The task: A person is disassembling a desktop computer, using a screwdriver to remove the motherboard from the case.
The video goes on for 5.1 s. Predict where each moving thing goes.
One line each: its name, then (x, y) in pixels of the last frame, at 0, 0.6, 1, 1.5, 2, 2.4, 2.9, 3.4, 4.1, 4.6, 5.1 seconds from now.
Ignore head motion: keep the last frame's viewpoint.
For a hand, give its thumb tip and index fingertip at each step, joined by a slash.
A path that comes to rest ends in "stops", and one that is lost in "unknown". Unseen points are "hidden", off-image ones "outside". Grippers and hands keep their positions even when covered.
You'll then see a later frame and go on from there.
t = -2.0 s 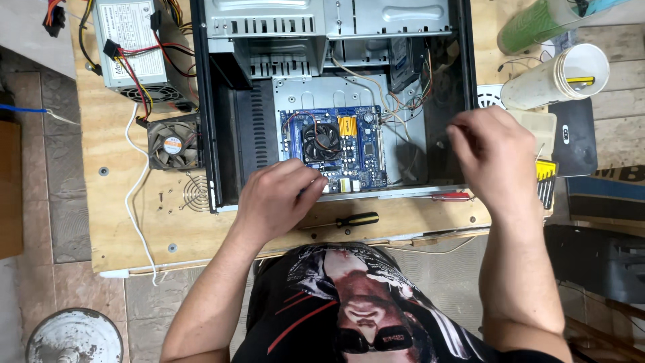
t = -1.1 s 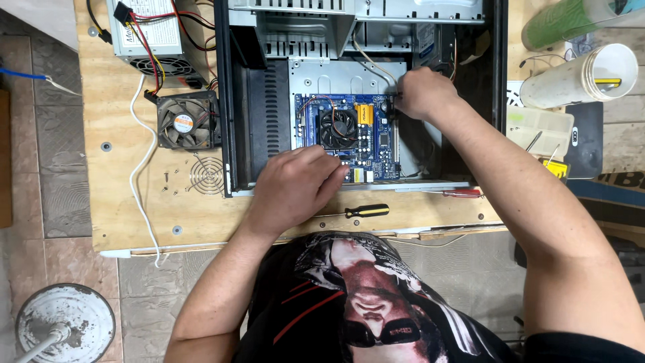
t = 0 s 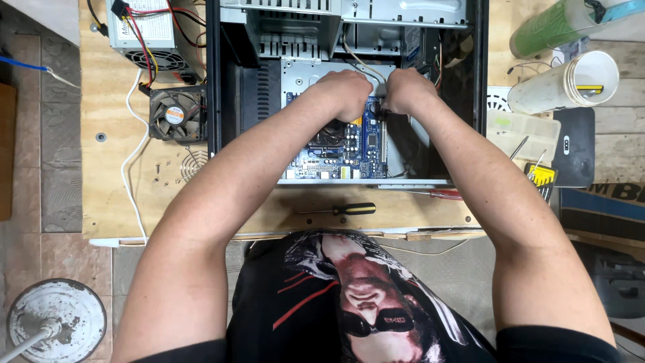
beige cable: (380, 77) (380, 77) (380, 77) (380, 77) (398, 82) (398, 81) (398, 91) (397, 90) (396, 90) (379, 107) (381, 102)
bundle of thin colored wires: (388, 105) (396, 107) (396, 108) (391, 106) (397, 96) (412, 85) (419, 79) (416, 80) (415, 81) (409, 96) (395, 101)
left hand: (359, 101)/(358, 102) (357, 114)/(348, 115) (357, 115)/(348, 114) (358, 115)/(351, 111) (385, 85)/(397, 86) (395, 62)/(396, 64) (396, 66)/(390, 78) (395, 69)/(391, 78) (396, 71)/(391, 77) (381, 97)/(373, 86) (386, 100)/(365, 100)
right hand: (390, 98)/(393, 100) (379, 87)/(402, 109) (392, 101)/(398, 112) (385, 109)/(401, 110) (395, 99)/(392, 93) (410, 86)/(412, 83) (437, 67)/(433, 68) (431, 69)/(425, 73) (429, 74)/(423, 76) (417, 91)/(414, 86) (417, 101)/(404, 96)

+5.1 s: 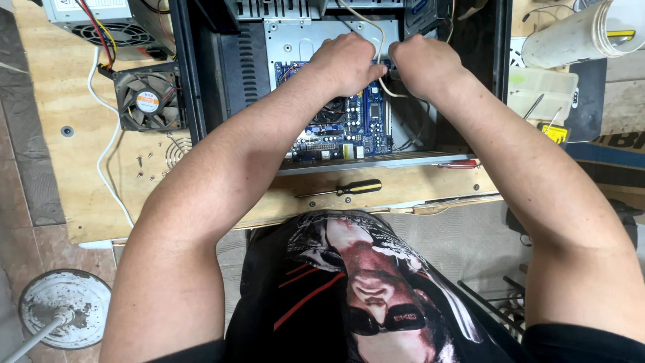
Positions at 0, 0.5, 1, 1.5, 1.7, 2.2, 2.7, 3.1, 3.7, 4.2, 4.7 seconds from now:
bundle of thin colored wires: (395, 69) (391, 72) (390, 71) (389, 71) (392, 69) (389, 74) (391, 74) (403, 53) (416, 51) (430, 55) (430, 55)
left hand: (385, 69)/(361, 70) (378, 84)/(356, 84) (378, 85)/(356, 83) (378, 85)/(354, 85) (377, 85)/(354, 82) (377, 85)/(355, 82) (376, 85)/(354, 80) (376, 86)/(352, 82) (375, 86)/(350, 85) (375, 85)/(350, 83) (326, 66)/(336, 46)
right hand: (420, 67)/(404, 62) (406, 76)/(403, 88) (400, 73)/(402, 84) (396, 79)/(398, 79) (402, 61)/(401, 67) (392, 80)/(400, 84) (404, 79)/(410, 83) (403, 64)/(400, 73) (417, 56)/(408, 53) (404, 101)/(415, 103) (389, 108)/(387, 61)

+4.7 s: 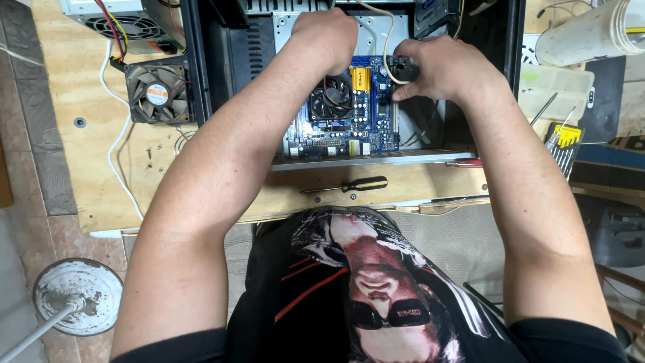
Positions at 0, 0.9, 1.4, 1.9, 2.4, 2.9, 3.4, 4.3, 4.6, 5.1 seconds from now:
blue motherboard with CPU fan: (342, 106) (342, 106) (343, 106) (341, 106) (343, 104) (344, 95) (349, 80) (363, 99) (352, 119) (350, 120)
beige cable: (385, 58) (438, 47) stops
left hand: (333, 61)/(344, 41) (329, 98)/(303, 65) (329, 97)/(314, 61) (331, 98)/(310, 73) (331, 96)/(316, 57) (328, 81)/(310, 63) (341, 48)/(308, 36) (348, 23)/(289, 50) (336, 57)/(277, 67) (331, 65)/(283, 59)
right hand: (396, 104)/(395, 56) (425, 81)/(415, 87) (387, 84)/(403, 88) (382, 86)/(402, 69) (384, 84)/(403, 63) (389, 64)/(402, 51) (401, 46)/(410, 42) (433, 48)/(437, 66) (417, 73)/(427, 66) (414, 75)/(426, 65)

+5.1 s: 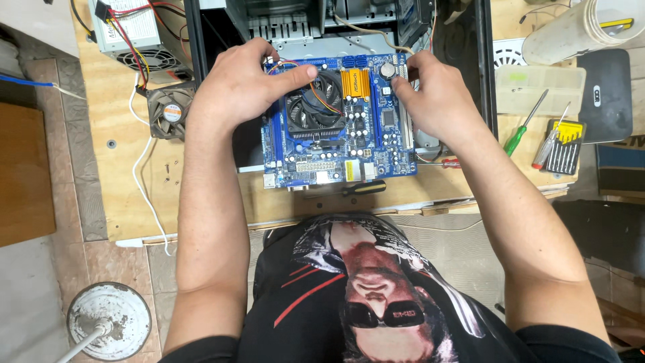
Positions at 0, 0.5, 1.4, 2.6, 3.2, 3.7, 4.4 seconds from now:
beige cable: (403, 48) (403, 48) (409, 79) (411, 83) (412, 82) (412, 84) (421, 80)
left hand: (313, 72)/(276, 74) (306, 80)/(279, 65) stops
right hand: (395, 79)/(407, 71) (416, 102)/(415, 80) (408, 166)/(415, 155) (413, 161)/(418, 152) (410, 167)/(417, 151) (411, 163)/(417, 153) (425, 142)/(424, 143)

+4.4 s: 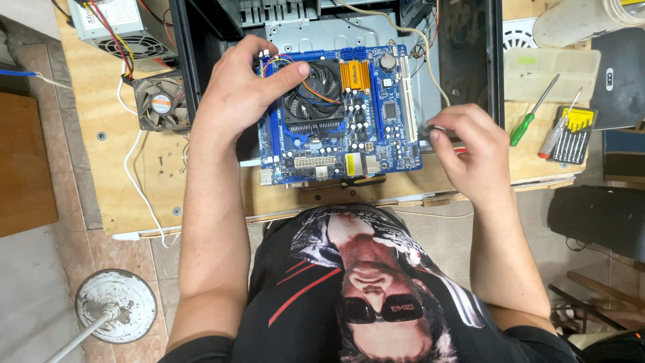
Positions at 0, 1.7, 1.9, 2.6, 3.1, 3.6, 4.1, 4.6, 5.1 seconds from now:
blue motherboard with CPU fan: (338, 114) (139, 189) (120, 221) (178, 210) (177, 193) (175, 186) (174, 188) (179, 189) (172, 190)
beige cable: (428, 65) (380, 44) stops
left hand: (303, 68)/(277, 58) (39, 190)/(23, 186) (44, 229)/(17, 208) (153, 249)/(145, 251) (155, 236)/(139, 242) (160, 222)/(138, 232) (160, 224)/(139, 233) (156, 222)/(129, 235) (154, 220)/(132, 220)
right hand: (431, 132)/(430, 133) (268, 201)/(270, 205) (230, 230)/(229, 236) (199, 189)/(194, 180) (219, 181)/(213, 149) (212, 190)/(208, 147) (206, 209)/(190, 161) (249, 238)/(227, 233) (295, 253)/(279, 254)

